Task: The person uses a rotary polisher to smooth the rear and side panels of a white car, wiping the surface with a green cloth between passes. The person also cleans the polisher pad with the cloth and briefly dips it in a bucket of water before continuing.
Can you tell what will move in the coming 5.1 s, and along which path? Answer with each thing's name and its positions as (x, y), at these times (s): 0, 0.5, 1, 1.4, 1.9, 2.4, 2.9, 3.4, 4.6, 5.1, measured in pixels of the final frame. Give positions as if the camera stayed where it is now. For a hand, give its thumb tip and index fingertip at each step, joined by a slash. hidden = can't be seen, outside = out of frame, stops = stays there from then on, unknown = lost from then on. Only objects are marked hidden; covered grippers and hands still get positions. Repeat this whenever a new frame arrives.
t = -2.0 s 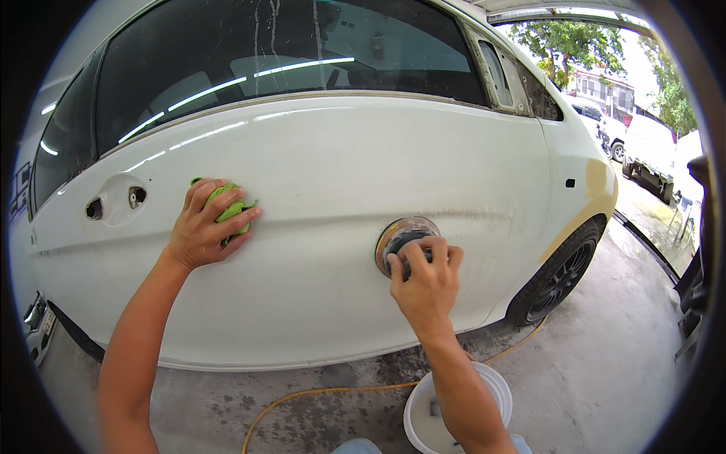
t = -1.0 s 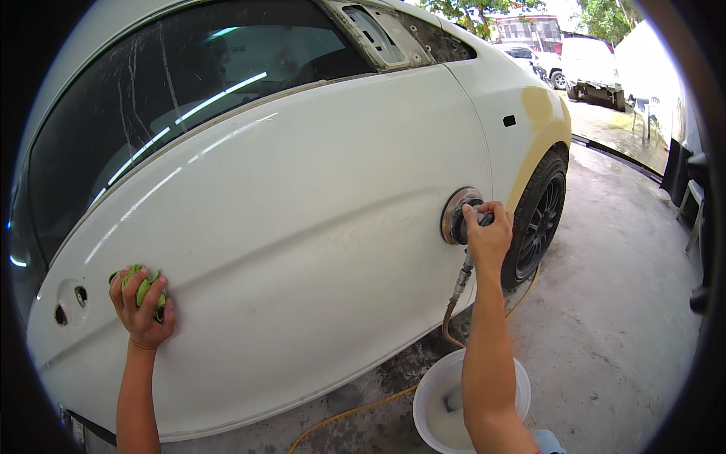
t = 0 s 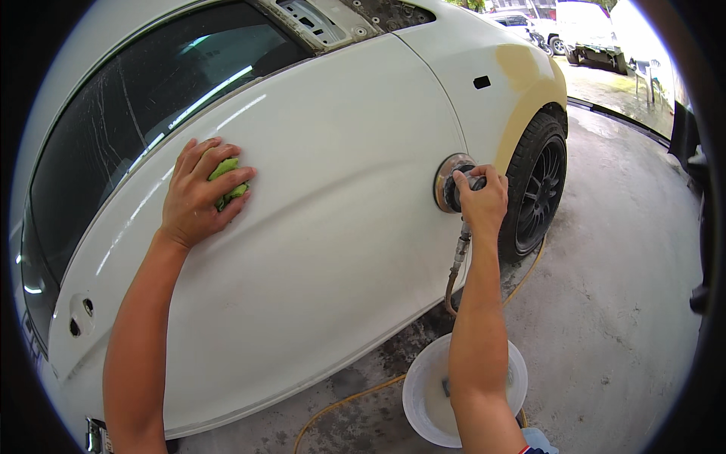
round pneumatic polisher: (459, 185) (279, 279) (401, 203) (428, 199) (270, 294) (435, 194) (300, 252) (369, 225) (336, 267) (460, 187)
green cloth: (227, 180) (235, 167) (232, 169) (237, 168) (230, 172) (230, 169) (234, 170) (229, 170) stops
left hand: (238, 194)/(248, 175) (244, 185)/(257, 163) (238, 185)/(252, 165) (242, 185)/(252, 165) (234, 188)/(248, 165) (238, 181)/(249, 164) (236, 185)/(249, 164) (234, 185)/(247, 164) (232, 176)/(245, 158) (230, 173)/(242, 157)
right hand: (458, 173)/(474, 175) (264, 301)/(266, 301) (395, 204)/(411, 197) (429, 189)/(446, 188) (263, 313)/(253, 310) (433, 186)/(450, 183) (289, 278)/(289, 270) (360, 235)/(372, 221) (324, 279)/(334, 275) (466, 171)/(478, 172)

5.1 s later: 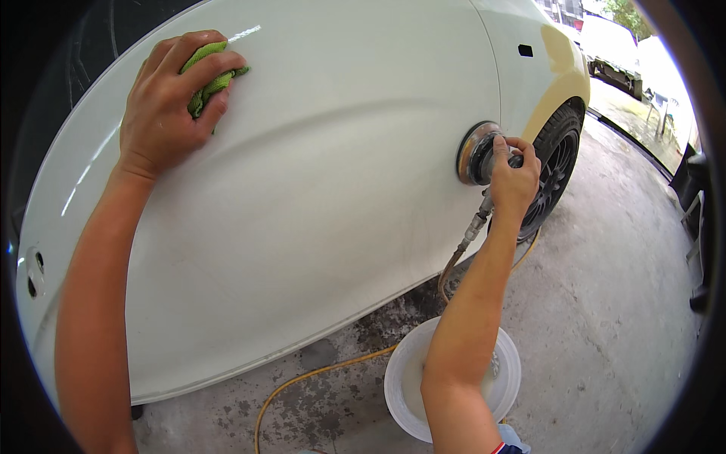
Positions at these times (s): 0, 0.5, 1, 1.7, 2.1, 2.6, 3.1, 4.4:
round pneumatic polisher: (485, 154) (310, 235) (399, 188) (351, 209) (310, 231) (358, 209) (384, 205) (487, 163)
green cloth: (209, 75) (215, 73) (214, 76) (218, 84) (224, 95) (241, 132) (243, 142) (219, 133)
left hand: (212, 87)/(231, 65) (210, 90)/(233, 65) (209, 93)/(233, 68) (227, 107)/(240, 82) (242, 125)/(256, 111) (263, 164)/(279, 147) (270, 173)/(280, 159) (234, 168)/(241, 159)
right hand: (497, 138)/(507, 143) (294, 258)/(301, 254) (409, 191)/(421, 192) (332, 228)/(351, 231) (292, 258)/(300, 252) (343, 231)/(356, 223) (382, 213)/(396, 210) (492, 153)/(504, 157)

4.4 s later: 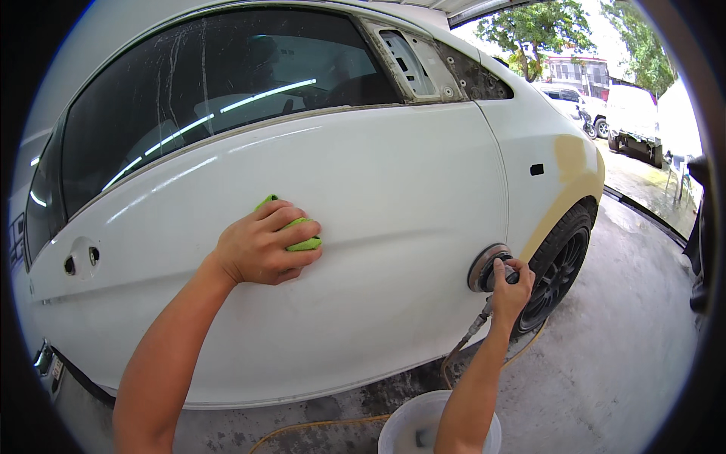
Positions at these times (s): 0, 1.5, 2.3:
round pneumatic polisher: (492, 269) (420, 305) (446, 302)
right hand: (497, 261)/(508, 264) (416, 308)/(427, 308) (454, 299)/(462, 302)

